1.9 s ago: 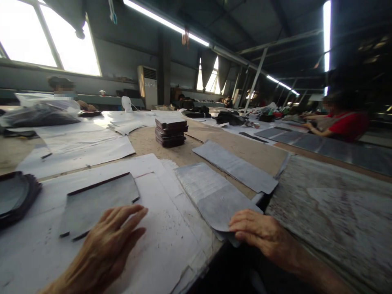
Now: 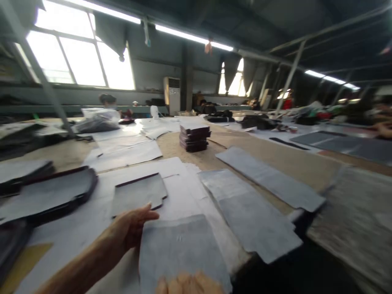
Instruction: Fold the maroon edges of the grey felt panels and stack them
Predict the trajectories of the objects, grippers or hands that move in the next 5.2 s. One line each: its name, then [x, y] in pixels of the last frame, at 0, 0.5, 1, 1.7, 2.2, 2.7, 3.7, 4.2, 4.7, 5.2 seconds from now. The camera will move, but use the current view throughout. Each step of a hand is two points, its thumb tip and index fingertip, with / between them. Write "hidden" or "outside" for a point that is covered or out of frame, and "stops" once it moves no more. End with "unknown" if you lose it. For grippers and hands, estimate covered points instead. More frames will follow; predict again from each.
grey felt panel with maroon edge: [183, 253] [149, 286] [160, 286] [155, 289] [148, 292] [147, 293] [145, 289] [144, 290] [147, 285] [145, 285]
left hand: [154, 205]/[159, 218] [135, 246]/[146, 236] [129, 242]/[147, 243] [129, 251]/[144, 250] [119, 245]/[134, 238] [112, 257]/[130, 250] [105, 247]/[117, 240] [101, 255]/[112, 257] [89, 253]/[107, 250] [90, 292]/[113, 268]

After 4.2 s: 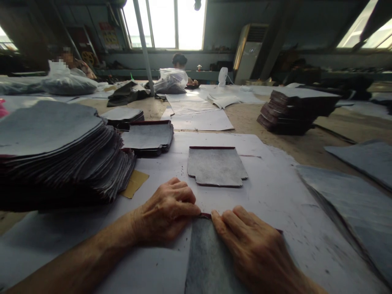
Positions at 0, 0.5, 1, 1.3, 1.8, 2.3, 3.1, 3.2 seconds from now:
grey felt panel with maroon edge: [217, 261] [220, 259] [213, 256] [213, 258] [246, 275] [276, 291] [275, 289] [272, 281]
left hand: [191, 212]/[199, 219] [185, 207]/[200, 213] [187, 243]/[204, 234] [183, 248]/[201, 237] [181, 231]/[195, 224] [271, 238]/[286, 238] [251, 242]/[274, 217] [238, 234]/[250, 212]
right hand: [229, 227]/[211, 218] [225, 228]/[206, 215] [229, 228]/[198, 211] [228, 228]/[193, 212] [322, 262]/[290, 247] [326, 279]/[298, 247] [333, 274]/[309, 251] [336, 273]/[312, 247]

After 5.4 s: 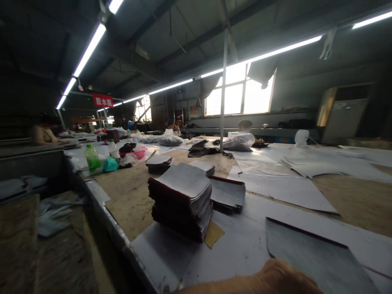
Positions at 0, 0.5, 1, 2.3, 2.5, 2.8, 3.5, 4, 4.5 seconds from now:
grey felt panel with maroon edge: hidden hidden outside [312, 264] [318, 268] stops

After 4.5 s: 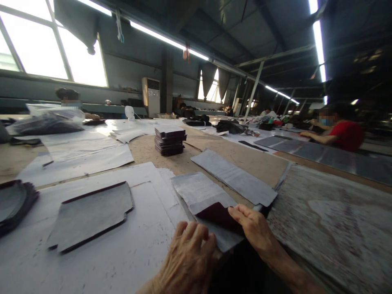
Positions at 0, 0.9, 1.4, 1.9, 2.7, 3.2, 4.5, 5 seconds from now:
grey felt panel with maroon edge: [214, 210] [273, 169] [146, 266] outside outside outside outside outside
left hand: [211, 255]/[216, 242] [202, 229]/[202, 227] [112, 211]/[120, 222] [67, 280]/[91, 262] [70, 276]/[97, 265] [76, 279]/[96, 270] [117, 264]/[139, 248] [120, 270]/[147, 252]
right hand: [230, 205]/[235, 220] [281, 138]/[276, 143] outside unknown

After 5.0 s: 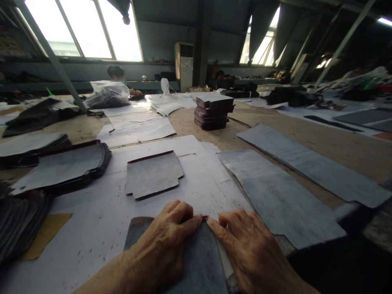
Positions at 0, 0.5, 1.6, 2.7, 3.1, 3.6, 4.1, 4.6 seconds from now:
grey felt panel with maroon edge: [190, 261] [191, 260] [161, 266] [143, 264] [146, 258] [140, 260] [139, 264] [150, 266]
left hand: [186, 231]/[210, 223] [186, 241]/[209, 222] [142, 224]/[160, 220] [128, 229]/[145, 231] [117, 219]/[135, 215] [112, 253]/[136, 238] [111, 255]/[134, 242] [111, 239]/[132, 221]
right hand: [230, 237]/[209, 224] [233, 228]/[212, 217] [208, 210]/[194, 208] [157, 228]/[146, 226] [159, 227]/[143, 224] [158, 227]/[136, 218] [158, 218]/[135, 210] [160, 227]/[140, 221]

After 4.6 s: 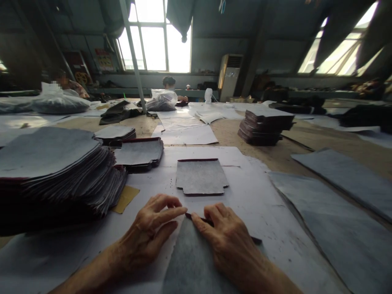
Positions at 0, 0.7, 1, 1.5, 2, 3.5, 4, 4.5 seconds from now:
grey felt panel with maroon edge: [202, 260] [196, 266] [211, 269] [214, 247] hidden [202, 171] stops
left hand: [173, 221]/[190, 214] [178, 233]/[188, 231] [177, 223]/[181, 226] [174, 207]/[176, 214] [159, 185]/[163, 183] [178, 193]/[182, 182] [183, 191]/[185, 185] [181, 189]/[184, 188]
right hand: [208, 228]/[191, 215] [199, 238]/[195, 233] [233, 230]/[240, 242] [245, 236]/[230, 234] unknown

